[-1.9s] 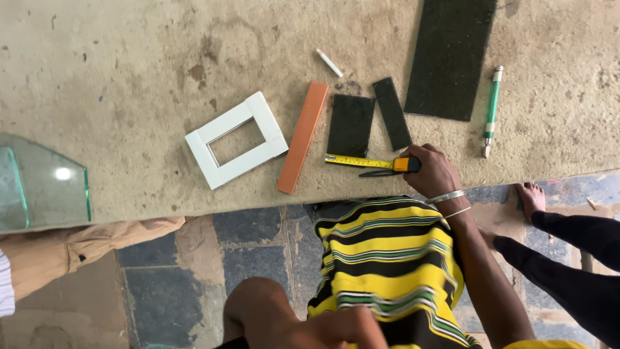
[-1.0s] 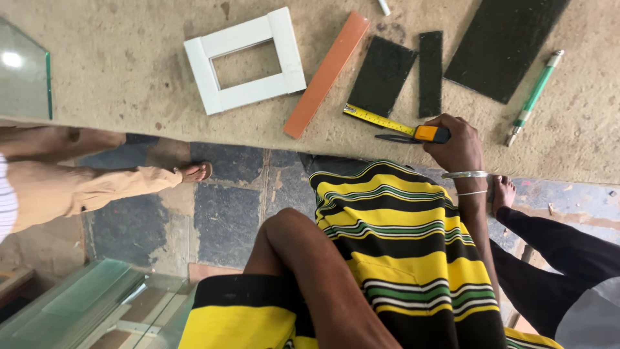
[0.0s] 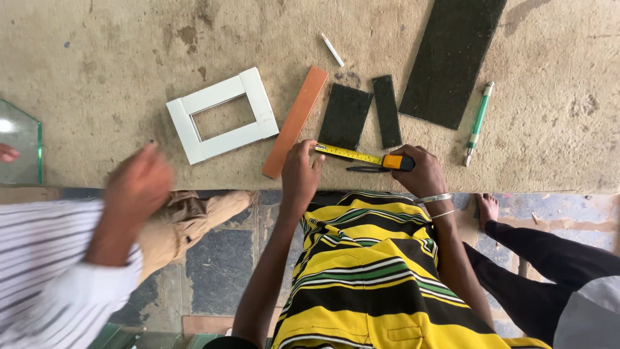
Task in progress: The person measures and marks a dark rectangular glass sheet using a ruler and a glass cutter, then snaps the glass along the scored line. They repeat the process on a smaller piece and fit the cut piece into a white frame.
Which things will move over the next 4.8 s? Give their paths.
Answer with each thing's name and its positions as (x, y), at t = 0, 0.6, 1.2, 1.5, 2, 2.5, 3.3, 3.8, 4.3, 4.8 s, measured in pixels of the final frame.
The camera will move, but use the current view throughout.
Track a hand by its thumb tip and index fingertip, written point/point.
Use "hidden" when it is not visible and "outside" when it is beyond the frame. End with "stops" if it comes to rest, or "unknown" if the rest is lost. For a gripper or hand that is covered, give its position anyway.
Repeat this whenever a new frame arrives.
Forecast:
yellow and orange tape measure: (394, 162) (342, 144) (337, 140) (342, 140) (392, 159) (390, 150) (409, 134) (414, 119) (417, 108) (417, 110)
left hand: (323, 158)/(315, 143) (429, 137)/(423, 126) (431, 117)/(460, 148) (454, 136)/(459, 141) (379, 49)/(384, 43) (305, 144)/(299, 134) (327, 116)/(324, 101) (334, 111)/(330, 85) (339, 100)/(334, 94) (339, 102)/(337, 102)
right hand: (394, 172)/(394, 155) (399, 166)/(407, 158) (404, 159)/(411, 145) (411, 162)/(419, 146) (386, 172)/(388, 152) (381, 163)/(381, 143) (405, 145)/(409, 126) (413, 127)/(419, 107) (419, 119)/(425, 96) (421, 121)/(424, 98)

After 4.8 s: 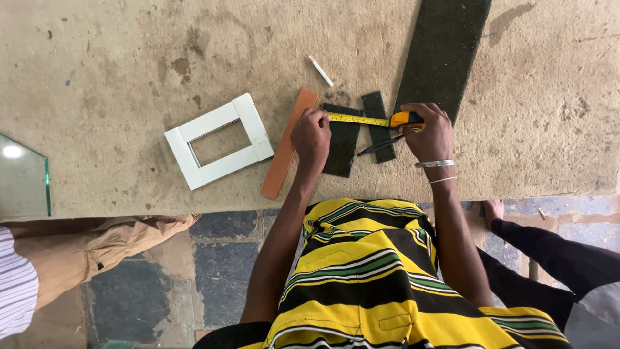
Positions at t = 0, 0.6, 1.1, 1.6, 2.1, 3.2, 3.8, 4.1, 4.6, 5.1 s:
yellow and orange tape measure: (402, 120) (400, 125) (453, 132) (465, 128) (469, 112) stops
orange straightedge strip: (288, 143) (288, 143) (294, 132) (298, 118) (301, 115) (297, 90) stops
small dark rectangular glass piece: (339, 141) (339, 141) (339, 141) (339, 141) (336, 144) (339, 159) (304, 147) (229, 153) (192, 144) (184, 145)
left hand: (327, 116)/(324, 117) (328, 117)/(325, 118) (300, 151)/(283, 128) (307, 135)/(287, 115) (297, 134)/(286, 121) (312, 177)/(288, 168) (263, 180)/(248, 171) (196, 177)/(184, 168) (161, 161)/(155, 158) (158, 160)/(145, 155)
right hand: (404, 130)/(405, 108) (407, 134)/(402, 114) (453, 125)/(462, 114) (452, 127)/(478, 111) (337, 174)/(348, 112) (357, 141)/(362, 135) (330, 125)/(329, 125) (258, 127)/(260, 130) (221, 130)/(226, 123) (216, 131)/(220, 123)

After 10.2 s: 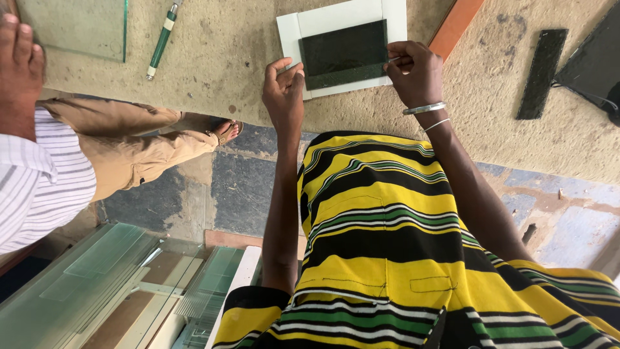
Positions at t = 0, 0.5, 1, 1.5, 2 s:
small dark rectangular glass piece: (344, 55) (343, 43) (343, 43) (348, 42) (359, 35)
left hand: (297, 73)/(290, 62) (300, 62)/(290, 51) (299, 62)/(290, 51) (318, 59)/(296, 31) (352, 72)/outside
right hand: (388, 63)/(390, 48) (386, 50)/(388, 35) (387, 53)/(390, 37) (401, 63)/(405, 49) (400, 65)/(402, 52)

